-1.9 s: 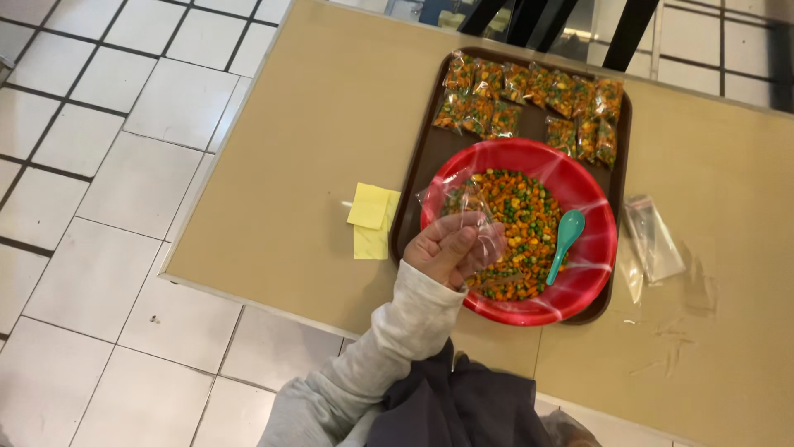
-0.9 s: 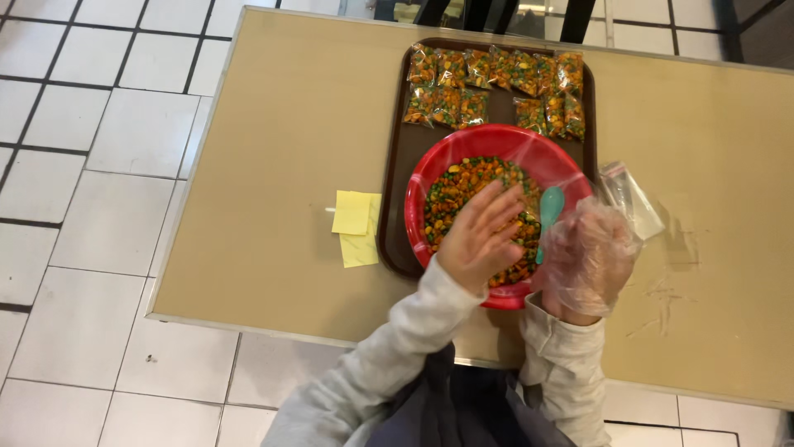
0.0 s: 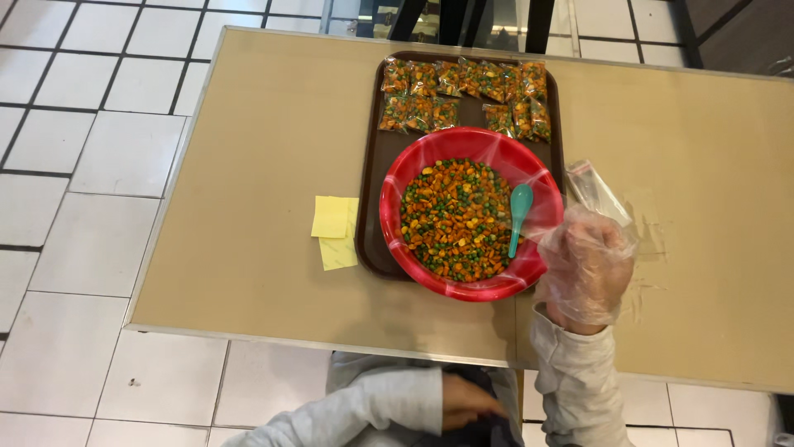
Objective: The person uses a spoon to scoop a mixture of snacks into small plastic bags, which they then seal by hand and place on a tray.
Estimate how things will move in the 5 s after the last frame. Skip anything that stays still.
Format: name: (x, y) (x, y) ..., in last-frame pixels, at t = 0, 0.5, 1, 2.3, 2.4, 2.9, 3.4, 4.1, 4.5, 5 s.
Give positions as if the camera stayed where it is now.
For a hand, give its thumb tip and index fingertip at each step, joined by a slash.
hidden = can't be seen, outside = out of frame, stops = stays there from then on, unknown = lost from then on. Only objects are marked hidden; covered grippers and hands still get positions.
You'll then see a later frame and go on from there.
small clear plastic bag: (546, 228) (497, 223) (471, 224) (430, 205) (429, 204) (420, 201) (425, 204) (417, 198) (427, 198) (449, 209)
teal plastic spoon: (519, 214) (519, 214) (519, 214) (519, 214) (519, 214) (516, 198) (502, 196) (494, 201) (503, 210) (481, 200)
left hand: (474, 420)/(507, 422) (508, 242)/(513, 240) (487, 239)/(496, 235) (408, 187)/(400, 175) (407, 184)/(402, 174) (406, 179)/(401, 171) (407, 184)/(403, 174) (396, 180)/(395, 172) (411, 180)/(406, 173) (430, 192)/(426, 189)
right hand: (575, 233)/(574, 234) (507, 250)/(528, 256) (487, 258)/(521, 247) (486, 248)/(496, 239) (514, 255)/(528, 246) (550, 222)/(540, 214) (516, 164)/(512, 192) (522, 171)/(518, 194) (552, 180)/(539, 204) (511, 181)/(494, 197)

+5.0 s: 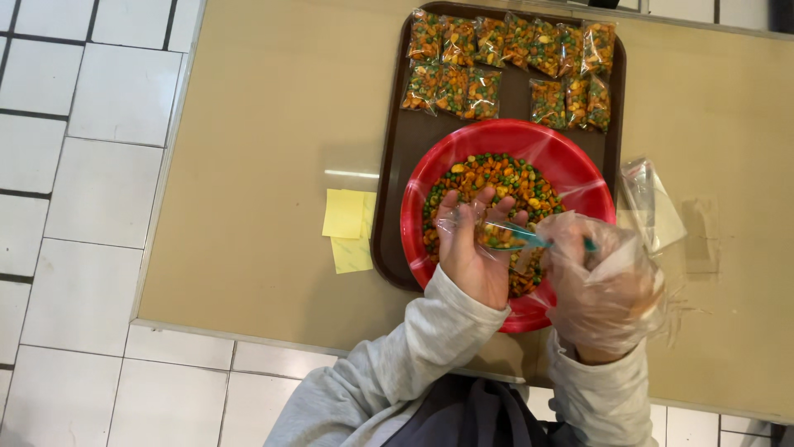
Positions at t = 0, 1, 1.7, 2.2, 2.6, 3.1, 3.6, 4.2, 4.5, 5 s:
small clear plastic bag: (484, 233) (460, 228) (460, 227) (484, 240) (492, 237) (488, 232) (475, 226) (471, 228) (469, 230) (499, 247)
teal plastic spoon: (526, 236) (516, 227) (536, 238) (537, 262) (528, 246) (527, 247) (554, 231) (514, 239) (542, 243) (550, 255)
left hand: (462, 213)/(457, 203) (441, 210)/(440, 195) (438, 208)/(436, 195) (471, 222)/(462, 207) (480, 226)/(470, 205) (474, 225)/(465, 207) (454, 216)/(448, 200) (447, 219)/(446, 197) (440, 220)/(440, 201) (476, 237)/(468, 215)
right hand: (570, 226)/(544, 238) (541, 214)/(534, 232) (597, 214)/(590, 232) (604, 247)/(577, 268) (566, 247)/(567, 262) (563, 259)/(541, 263) (585, 220)/(587, 230) (532, 232)/(528, 233) (586, 222)/(576, 238) (600, 249)/(573, 259)

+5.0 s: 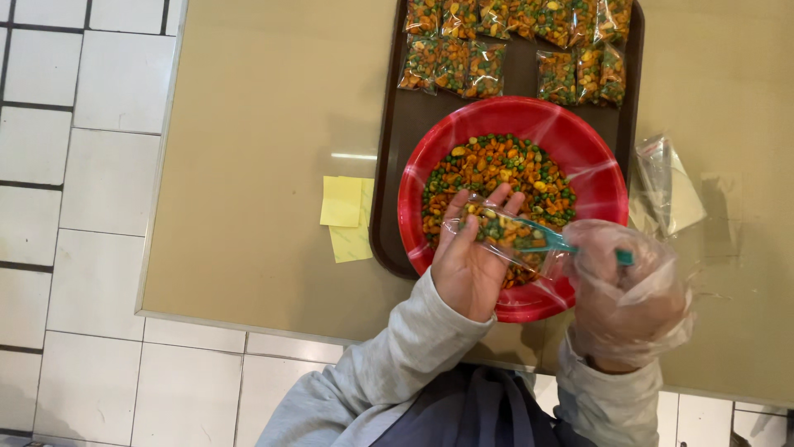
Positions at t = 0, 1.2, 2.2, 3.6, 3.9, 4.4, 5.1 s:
small clear plastic bag: (500, 233) (476, 228) (481, 228) (494, 235) (499, 235) (500, 234) (496, 229)
teal plastic spoon: (552, 242) (546, 216) (523, 223) (564, 250) (557, 249) (546, 246) (570, 251)
left hand: (475, 224)/(467, 200) (457, 218)/(454, 187) (459, 220)/(448, 181) (468, 225)/(462, 201) (477, 228)/(476, 206) (485, 230)/(487, 203) (492, 233)/(485, 194)
right hand: (606, 236)/(578, 246) (591, 222)/(631, 230) (545, 209)/(548, 184) (635, 227)/(615, 246) (603, 239)/(588, 239) (576, 276)/(579, 257) (627, 275)/(608, 276)

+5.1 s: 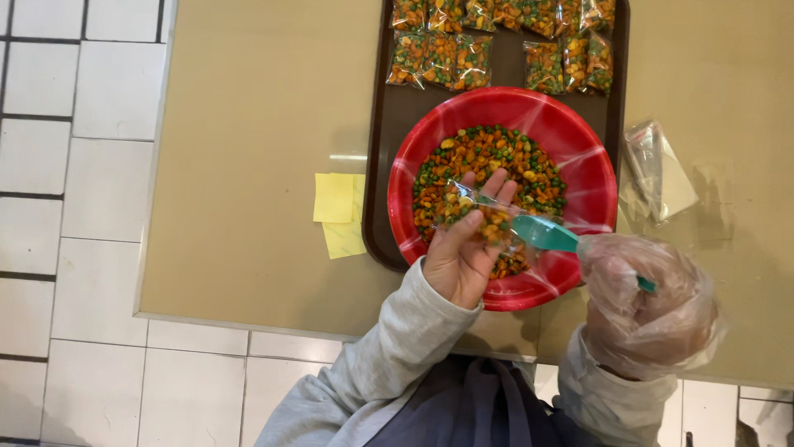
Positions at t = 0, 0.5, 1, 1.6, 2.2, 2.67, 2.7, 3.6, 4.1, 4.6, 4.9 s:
small clear plastic bag: (484, 219) (453, 209) (452, 209) (465, 214) (490, 226) (487, 227) (487, 227) (470, 219) (508, 246) (511, 252) (511, 255)
teal plastic spoon: (558, 238) (516, 208) (509, 211) (567, 229) (549, 237) (550, 241) (552, 242) (518, 216) stops
left hand: (480, 223)/(473, 184) (429, 207)/(432, 169) (425, 205)/(431, 171) (431, 211)/(442, 178) (463, 220)/(475, 199) (482, 232)/(474, 197) (483, 233)/(474, 197) (445, 212)/(459, 185) (491, 238)/(507, 223) (525, 283)/(528, 238) (516, 279)/(528, 243)
right hand: (613, 258)/(597, 262) (534, 199)/(543, 197) (522, 197)/(518, 198) (642, 195)/(629, 212) (599, 241)/(585, 234) (616, 255)/(598, 245) (619, 256)/(598, 246) (537, 243)/(558, 204) (521, 260)/(529, 239) (545, 256)/(556, 230) (565, 275)/(586, 261)

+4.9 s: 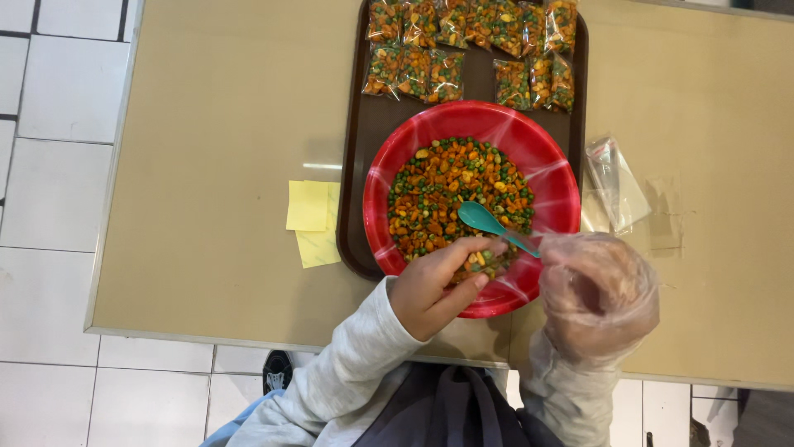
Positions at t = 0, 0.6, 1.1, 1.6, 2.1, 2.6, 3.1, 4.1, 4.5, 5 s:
left hand: (489, 283)/(500, 249) (499, 283)/(493, 238) (487, 265)/(496, 246) (500, 291)/(492, 246) (468, 266)/(474, 238) (465, 263)/(462, 245) (468, 259)/(471, 237) (489, 263)/(507, 235) (476, 266)/(503, 247) (464, 250)/(485, 239)
right hand: (534, 279)/(554, 266) (516, 267)/(539, 231) (493, 263)/(504, 264) (510, 242)/(511, 258) (539, 238)/(558, 246) (533, 236)/(548, 247) (525, 239)/(543, 244) (493, 276)/(509, 257) (490, 271)/(502, 272) (512, 263)/(526, 267)

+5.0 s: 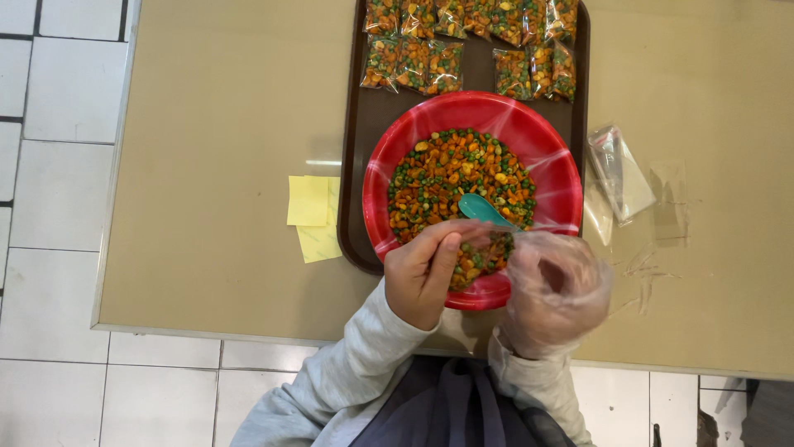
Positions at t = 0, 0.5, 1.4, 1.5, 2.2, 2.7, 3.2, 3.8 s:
small clear plastic bag: (476, 258) (484, 266) (452, 260) (451, 259) (465, 259) (473, 259) (468, 266) (457, 264)
left hand: (462, 242)/(482, 230) (480, 262)/(498, 250) (435, 254)/(452, 224) (436, 253)/(450, 223) (455, 252)/(471, 235) (471, 238)/(486, 229) (476, 241)/(484, 240) (453, 244)/(464, 234)
right hand: (510, 254)/(524, 257) (483, 269)/(491, 256) (612, 251)/(626, 254) (658, 278)/(637, 263) (597, 257)/(585, 253) (493, 252)/(502, 257) (504, 241)/(521, 253) (475, 241)/(488, 242)

